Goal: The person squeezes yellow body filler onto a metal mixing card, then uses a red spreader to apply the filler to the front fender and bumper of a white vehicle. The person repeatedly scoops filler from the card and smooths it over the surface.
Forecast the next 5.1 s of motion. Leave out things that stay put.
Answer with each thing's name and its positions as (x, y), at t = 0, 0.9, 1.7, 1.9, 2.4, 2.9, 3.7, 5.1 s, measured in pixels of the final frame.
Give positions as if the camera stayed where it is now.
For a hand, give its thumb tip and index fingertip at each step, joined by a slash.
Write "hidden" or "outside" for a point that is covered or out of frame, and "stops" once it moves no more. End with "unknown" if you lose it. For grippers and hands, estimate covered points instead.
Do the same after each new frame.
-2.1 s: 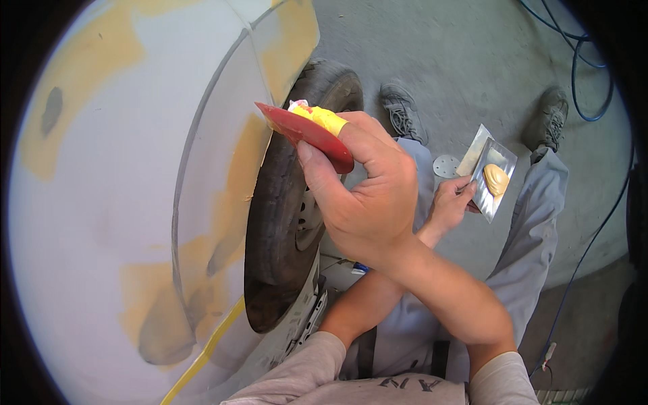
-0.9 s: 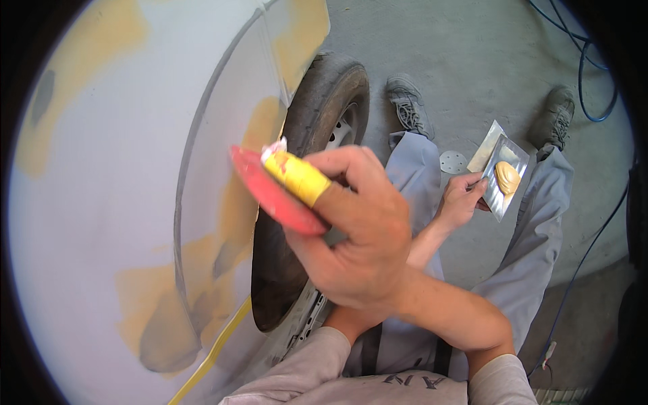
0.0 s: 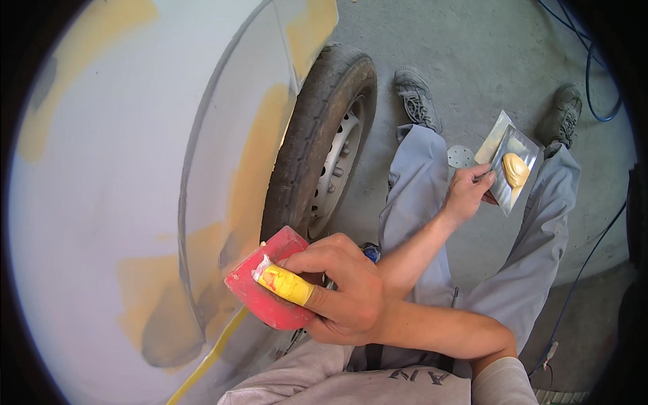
red plastic spreader: (271, 280) (497, 247) (356, 227) (365, 158) (606, 253) (614, 259) (386, 167) hidden
metal mixing cards with yellow filler: (509, 165) (483, 146) (495, 154) (493, 153) (504, 157) (594, 190) (489, 130) hidden
left hand: (487, 175)/(495, 173) (466, 166)/(473, 157) (477, 168)/(487, 163) (476, 169)/(485, 161) (482, 187)/(491, 164) (573, 228)/(580, 191) (471, 155)/(477, 146) unknown
right hand: (291, 295)/(268, 274) (495, 267)/(502, 246) (366, 252)/(358, 237) (372, 187)/(365, 191) (616, 264)/(624, 204) unknown

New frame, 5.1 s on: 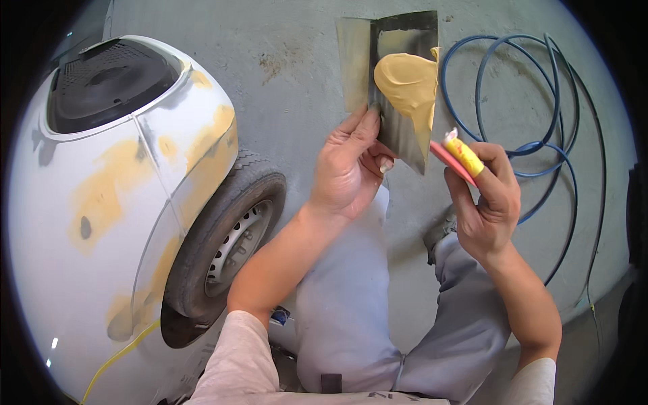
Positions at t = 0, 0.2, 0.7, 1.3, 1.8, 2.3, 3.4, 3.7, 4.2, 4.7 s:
red plastic spreader: (453, 164) (454, 106) (353, 104) (249, 128) (250, 144) (232, 167) (241, 163) (234, 161) (295, 120) (309, 166)
metal mixing cards with yellow filler: (395, 83) (372, 70) (325, 89) (300, 196) (303, 186) (304, 185) (307, 181) (307, 179) (294, 164) (281, 158)
left hand: (368, 130)/(390, 116) (346, 96)/(359, 85) (318, 112)/(325, 102) (292, 199)/(296, 193) (294, 199)/(297, 196) (294, 200)/(300, 194) (297, 196)/(302, 192) (298, 195)/(303, 187) (285, 181)/(290, 174) (280, 172)/(288, 169)
right hand: (453, 169)/(454, 146) (459, 102)/(456, 85) (373, 103)/(348, 98) (251, 127)/(244, 123) (254, 146)/(247, 135) (239, 175)/(234, 149) (248, 170)/(243, 151) (236, 178)/(237, 151) (303, 125)/(296, 119) (313, 157)/(306, 158)

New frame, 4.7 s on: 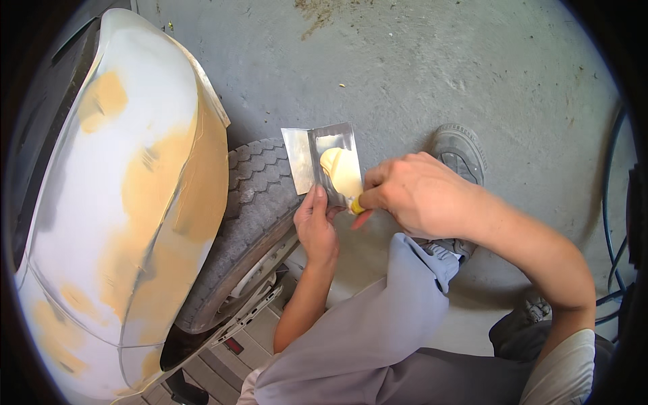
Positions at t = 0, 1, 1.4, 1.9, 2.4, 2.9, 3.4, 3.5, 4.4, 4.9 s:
red plastic spreader: (364, 216) (239, 181) (236, 95) (236, 92) (222, 106) (222, 99) (259, 95) (233, 100) (224, 97) (212, 164)
metal mixing cards with yellow filler: (326, 165) (361, 186) (366, 169) (358, 208) (366, 192) (362, 195) (359, 209) (364, 193) (364, 194) (363, 186)
left hand: (321, 190)/(335, 183) (340, 206)/(349, 203) (345, 208)/(358, 204) stops
right hand: (375, 201)/(362, 196) (248, 171)/(235, 138) (245, 101)/(235, 94) (244, 95)/(232, 88) (240, 107)/(231, 96) (230, 104)/(222, 94) (266, 98)/(250, 86) (245, 102)/(231, 91) (233, 100)/(224, 88) (229, 184)/(213, 140)

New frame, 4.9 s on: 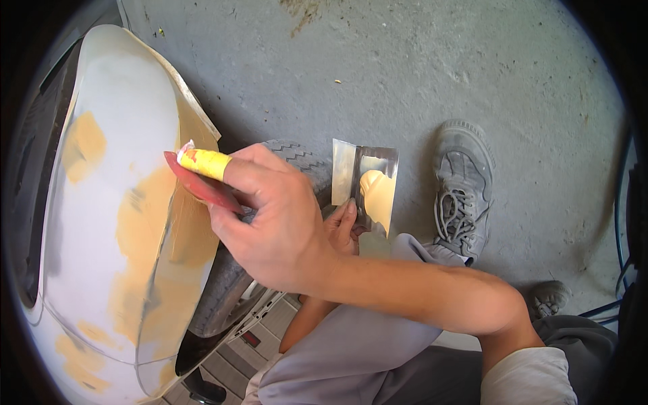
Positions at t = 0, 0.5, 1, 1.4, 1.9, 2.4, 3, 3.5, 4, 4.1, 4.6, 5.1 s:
red plastic spreader: (202, 186) (242, 200) (215, 105) (210, 105) (212, 160) (191, 300) (227, 111) (215, 108) (217, 131) (216, 141) (185, 281) (244, 151)
metal mixing cards with yellow filler: (368, 184) (368, 185) (367, 193) (367, 203) (369, 184) (370, 186) (369, 176) (369, 173) (369, 177) (369, 183) stops
right hand: (223, 205)/(201, 162) (248, 209)/(237, 172) (224, 109)/(216, 97) (222, 110)/(211, 98) (223, 176)/(211, 141) (212, 311)/(185, 276) (235, 117)/(228, 100) (225, 112)/(215, 101) (224, 138)/(214, 115) (225, 155)/(210, 124) (210, 295)/(177, 256) (247, 175)/(249, 168)

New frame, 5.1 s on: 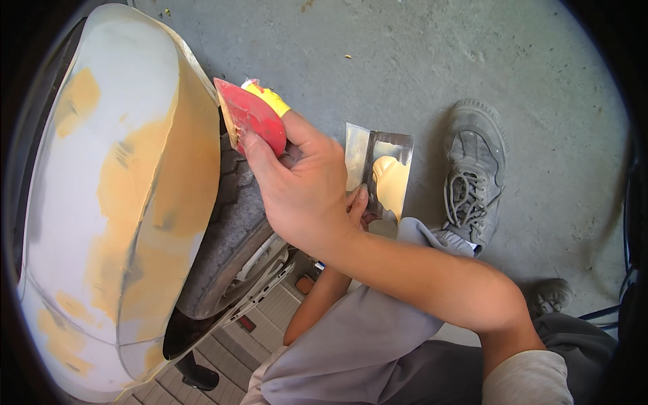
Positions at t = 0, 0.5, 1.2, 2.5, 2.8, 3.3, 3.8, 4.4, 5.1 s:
red plastic spreader: (250, 119) (221, 264) (223, 71) (171, 270) (261, 201) hidden hidden hidden hidden
metal mixing cards with yellow filler: (380, 170) (378, 174) (373, 202) (384, 172) (376, 169) (565, 34) hidden hidden hidden
left hand: (358, 191)/(369, 189) (360, 193)/(372, 187) (359, 194)/(369, 182) (365, 191)/(376, 183) (359, 190)/(370, 178) (367, 203)/(421, 120) unknown
right hand: (252, 144)/(255, 138) (241, 271)/(227, 240) (235, 79)/(221, 64) (197, 281)/(169, 235) (276, 228)/(258, 186) unknown

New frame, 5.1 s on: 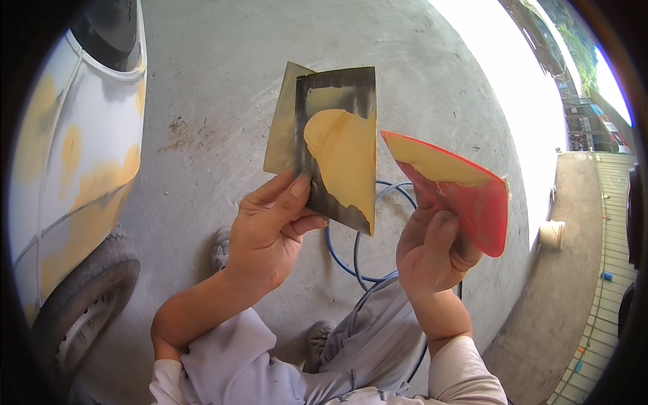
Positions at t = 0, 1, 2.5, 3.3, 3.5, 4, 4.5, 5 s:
red plastic spreader: (453, 189) (401, 210) (371, 213) (376, 191) (317, 220) (162, 160) (155, 162) (158, 174)
metal mixing cards with yellow filler: (329, 145) (309, 137) (299, 146) (289, 156) (247, 150) (178, 257) (191, 243) (205, 230)
left hand: (287, 186)/(305, 164) (279, 191)/(291, 168) (272, 198)/(288, 176) (265, 196)/(277, 176) (230, 197)/(242, 180) (167, 255)/(171, 247) (175, 264)/(179, 254) (187, 258)/(191, 250)
right hand: (439, 220)/(467, 187) (383, 232)/(400, 208) (377, 233)/(375, 211) (361, 224)/(355, 205) (336, 220)/(327, 203) (167, 166)/(160, 169) (158, 166)/(154, 178) (159, 191)/(164, 220)

